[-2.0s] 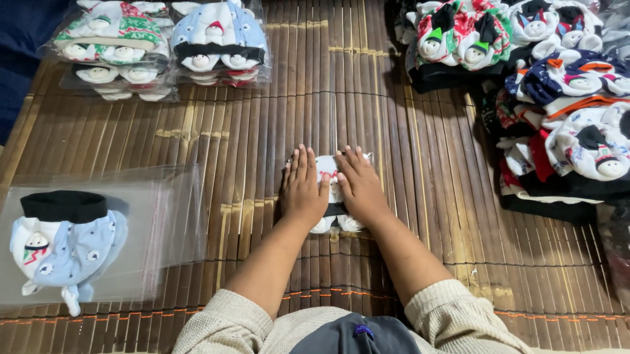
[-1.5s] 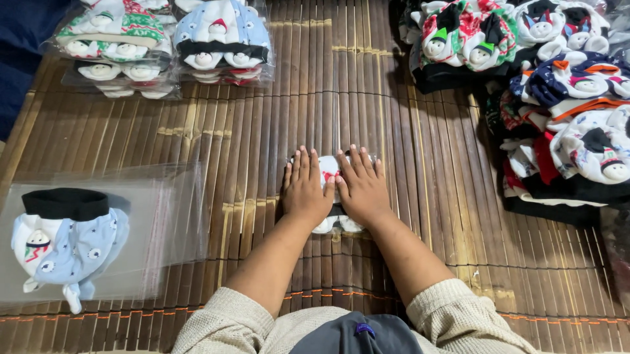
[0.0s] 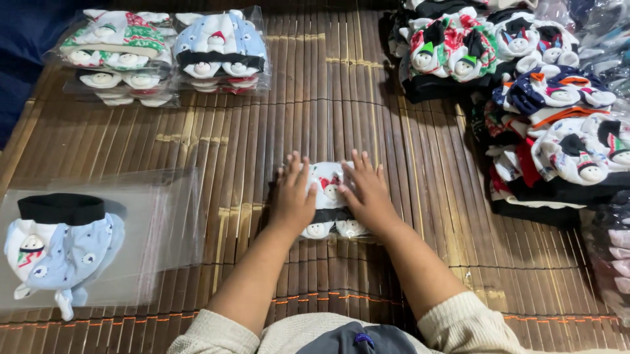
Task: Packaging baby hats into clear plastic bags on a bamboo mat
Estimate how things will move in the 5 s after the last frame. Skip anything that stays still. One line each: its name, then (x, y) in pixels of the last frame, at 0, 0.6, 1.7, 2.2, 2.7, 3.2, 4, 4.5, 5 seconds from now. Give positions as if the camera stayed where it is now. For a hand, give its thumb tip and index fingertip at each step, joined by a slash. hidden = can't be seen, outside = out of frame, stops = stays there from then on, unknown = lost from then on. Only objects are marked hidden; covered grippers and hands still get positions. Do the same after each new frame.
bagged white baby hat set with red bow: (331, 201) (331, 201) (331, 201) (331, 201) (331, 201) (330, 199) (324, 204) (310, 205) (286, 86)
left hand: (315, 183)/(306, 156) (327, 200)/(325, 167) (329, 201)/(318, 168) (329, 201)/(313, 168) (280, 195)/(280, 179) (283, 229)/(308, 245) (288, 217)/(294, 198) (272, 217)/(276, 200) (259, 200)/(258, 179)
right hand: (339, 189)/(341, 163) (332, 202)/(332, 172) (334, 202)/(334, 173) (333, 202)/(336, 173) (328, 241)/(328, 189) (342, 241)/(331, 205) (371, 211)/(382, 187) (347, 212)/(341, 204) (316, 89)/(318, 77)

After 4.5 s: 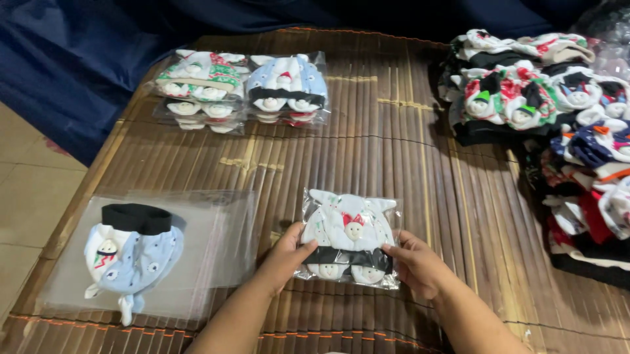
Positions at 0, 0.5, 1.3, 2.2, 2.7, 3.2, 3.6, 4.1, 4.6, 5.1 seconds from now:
bagged white baby hat set with red bow: (350, 238) (340, 126) (294, 79) stops
stack of bagged hats with green patterned top: (201, 88) (201, 88) (201, 88) (201, 88) (201, 88) (203, 79) (202, 73) (213, 78) stops
left hand: (314, 246)/(319, 229) (302, 228)/(303, 207) (300, 230)/(303, 206) (271, 160)/(232, 143) (266, 144)/(210, 117) (271, 130)/(215, 106) (268, 122)/(216, 97) (275, 164)/(241, 136) (259, 193)/(232, 174) (257, 197)/(231, 179)
right hand: (388, 248)/(382, 239) (366, 130)/(368, 119) (319, 69)/(336, 51) (343, 222)/(358, 192) (341, 225)/(356, 194) (341, 224)/(356, 193) (342, 224)/(356, 195) (343, 222)/(353, 193) (343, 225)/(349, 197) (346, 227)/(349, 198)

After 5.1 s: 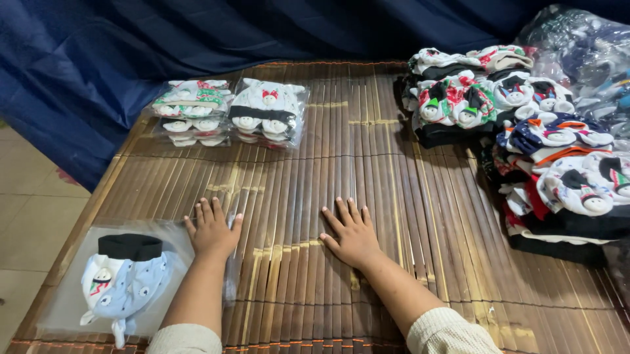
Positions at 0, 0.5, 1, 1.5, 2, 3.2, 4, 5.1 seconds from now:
bagged white baby hat set with red bow: (267, 107) (267, 107) (267, 107) (267, 107) (271, 103) (269, 92) stops
red, green and white baby hat: (453, 112) (453, 112) (453, 112) (453, 112) (453, 112) (453, 112) (453, 95) (350, 189)
red and green snowman bootie: (432, 102) (432, 102) (432, 102) (432, 102) (432, 102) (432, 102) (432, 97) (330, 192)
red and green snowman bootie: (472, 106) (472, 106) (472, 106) (472, 106) (472, 106) (472, 106) (468, 103) (367, 201)
stack of bagged hats with green patterned top: (193, 111) (193, 111) (187, 102) (186, 96) (193, 101) stops
left hand: (239, 216)/(214, 201) (250, 170)/(199, 145) (256, 146)/(199, 124) (253, 136)/(203, 128) (293, 152)/(250, 137) (356, 178)/(331, 152) (419, 108)/(409, 114) (332, 210)/(324, 199)
right hand: (322, 237)/(325, 210) (323, 238)/(321, 215) (320, 240)/(321, 212) (320, 239)/(320, 211) (321, 240)/(322, 212) (372, 186)/(377, 167) (469, 114)/(479, 112) (372, 211)/(375, 203)

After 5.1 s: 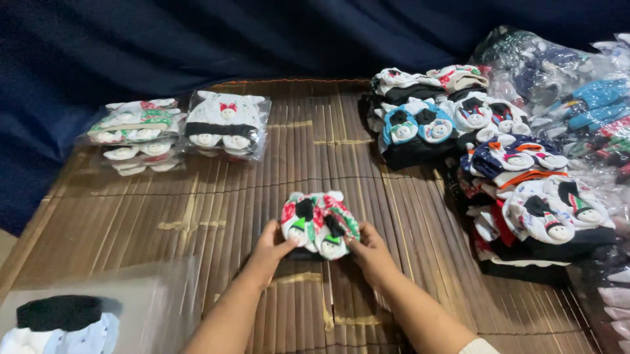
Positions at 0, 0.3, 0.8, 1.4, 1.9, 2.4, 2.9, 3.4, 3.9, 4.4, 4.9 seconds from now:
red, green and white baby hat: (319, 224) (287, 255) (273, 264) (275, 261) (275, 261) (275, 261) (275, 261) (275, 261) (275, 261) (275, 261) (303, 262)
red and green snowman bootie: (298, 223) (268, 259) (264, 266) (271, 264) (267, 260) (216, 248) (233, 259) (251, 258) (261, 259) stops
red and green snowman bootie: (337, 233) (308, 262) (301, 266) (307, 268) (306, 262) (362, 235) (362, 241) (373, 240) (383, 244) (375, 247) (375, 247)
left hand: (301, 240)/(292, 228) (270, 276)/(257, 268) (286, 265)/(273, 236) (295, 280)/(280, 246) (269, 275)/(276, 251) (222, 264)/(219, 242) (254, 286)/(255, 261) (271, 288)/(276, 262) (284, 285)/(280, 256) (296, 286)/(281, 254) (305, 296)/(305, 267)
right hand: (342, 239)/(345, 230) (323, 269)/(323, 262) (303, 276)/(304, 244) (302, 297)/(300, 253) (315, 282)/(303, 255) (372, 240)/(370, 222) (351, 278)/(348, 248) (343, 263)/(354, 259) (355, 270)/(365, 264) (352, 271)/(351, 249) (377, 290)/(366, 255)

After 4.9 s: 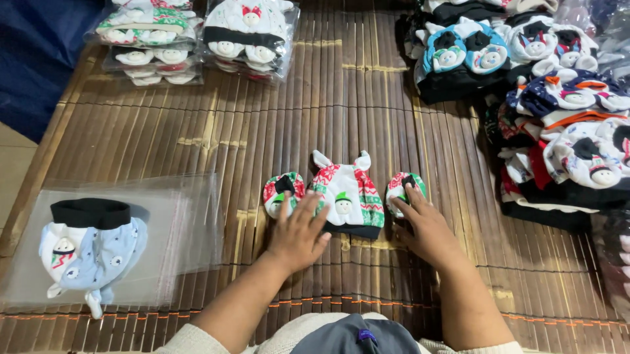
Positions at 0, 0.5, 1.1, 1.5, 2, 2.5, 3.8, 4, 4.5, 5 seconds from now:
red, green and white baby hat: (345, 198) (354, 196) (358, 197) (360, 189) (365, 183) (376, 176) (355, 180) (351, 185) (341, 181) (330, 192)
red and green snowman bootie: (404, 193) (406, 195) (419, 196) (414, 195) (360, 203) (375, 207) (371, 223) stops
left hand: (328, 233)/(329, 205) (339, 224)/(347, 206) (346, 227)/(356, 210) (344, 199)/(355, 192) (342, 188)/(353, 178) (357, 193)/(364, 187) (332, 205)/(331, 209) (328, 209)/(328, 212) (324, 220)/(335, 193) (337, 218)/(347, 202)
right hand: (399, 233)/(392, 198) (394, 222)/(393, 202) (440, 199)/(440, 182) (428, 203)/(434, 188) (353, 234)/(339, 225) (366, 224)/(361, 216) (391, 214)/(389, 206) (386, 221)/(383, 213) (342, 212)/(335, 193) (272, 209)/(276, 186)

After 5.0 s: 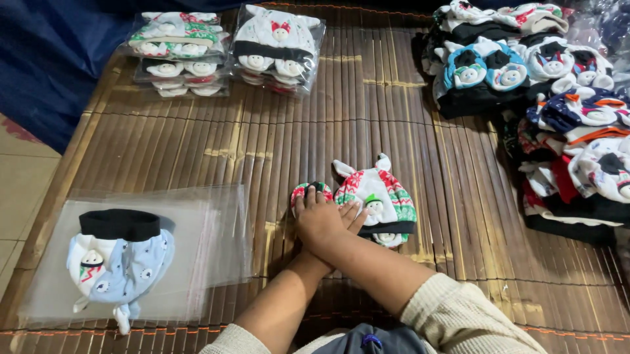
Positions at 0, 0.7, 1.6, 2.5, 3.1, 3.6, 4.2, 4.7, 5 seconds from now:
red, green and white baby hat: (374, 202) (364, 189) (377, 193) (380, 193) (382, 196) (373, 197) stops
red and green snowman bootie: (310, 198) (389, 192) (370, 210) (357, 222) hidden hidden (368, 234) stops
left hand: (360, 228)/(371, 212) (359, 229)/(364, 209) (345, 204)/(347, 201) (352, 206)/(350, 215) (362, 215)/(362, 220) (338, 236)/(351, 219) (343, 233)/(355, 228) (349, 230)/(355, 235) (354, 228)/(355, 234)
right hand: (298, 217)/(301, 195) (414, 189)/(402, 178) (369, 234)/(358, 220) (361, 236)/(356, 219) (349, 248)/(360, 240) (363, 248)/(354, 233) (414, 239)/(412, 228) (410, 236)/(408, 223) (410, 234)/(409, 224)

